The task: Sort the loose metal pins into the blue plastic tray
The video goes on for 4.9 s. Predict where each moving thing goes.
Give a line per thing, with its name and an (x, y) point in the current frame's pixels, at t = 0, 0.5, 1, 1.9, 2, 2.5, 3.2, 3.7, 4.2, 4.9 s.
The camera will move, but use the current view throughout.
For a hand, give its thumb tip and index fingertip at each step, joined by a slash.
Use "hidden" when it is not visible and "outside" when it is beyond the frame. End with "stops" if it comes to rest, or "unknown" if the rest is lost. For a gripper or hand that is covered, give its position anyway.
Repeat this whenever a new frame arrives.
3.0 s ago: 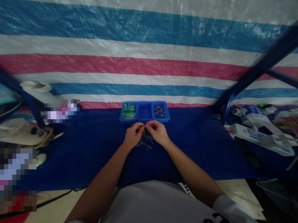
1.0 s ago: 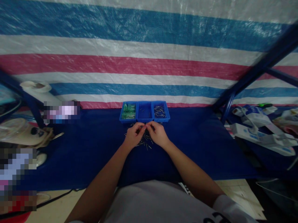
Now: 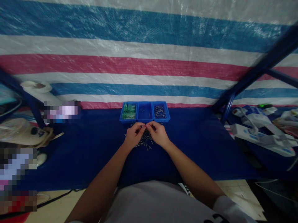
thin metal pin: (146, 126) (145, 126) (144, 126) (144, 125) (143, 126) (143, 126) (153, 120) (154, 119) hidden hidden
thin metal pin: hidden hidden hidden hidden hidden hidden hidden hidden (155, 127) (149, 124)
left hand: (144, 128)/(144, 126) (143, 127)/(143, 130) (143, 126)/(143, 128) (140, 125)/(141, 127) (140, 125)/(140, 129) (141, 125)/(142, 128) (138, 123)/(140, 130) (140, 124)/(141, 130) (140, 124)/(141, 130) (145, 127)/(144, 128)
right hand: (147, 125)/(145, 127) (146, 126)/(145, 128) (146, 126)/(144, 129) (146, 126)/(145, 128) (145, 127)/(144, 130) (146, 125)/(145, 129) (153, 119)/(152, 127) (155, 120)/(153, 121) (156, 127)/(156, 126) (150, 125)/(149, 126)

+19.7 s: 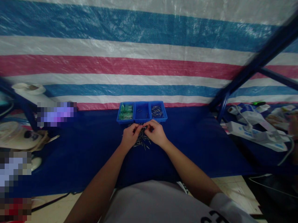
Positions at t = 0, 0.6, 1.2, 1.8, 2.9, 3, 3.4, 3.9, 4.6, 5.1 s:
left hand: (141, 126)/(141, 129) (141, 126)/(141, 127) (141, 127)/(141, 128) (140, 127)/(139, 134) (141, 127)/(138, 135) (141, 127)/(138, 135) (141, 127)/(141, 125) (140, 126)/(140, 126) (141, 128)/(142, 128) (141, 127)/(142, 128)
right hand: (147, 129)/(143, 127) (144, 126)/(143, 126) (144, 126)/(142, 126) (143, 128)/(141, 127) (142, 130)/(140, 130) (142, 130)/(140, 130) (144, 126)/(142, 125) (144, 126)/(143, 125) (143, 125)/(144, 130) (144, 124)/(145, 134)

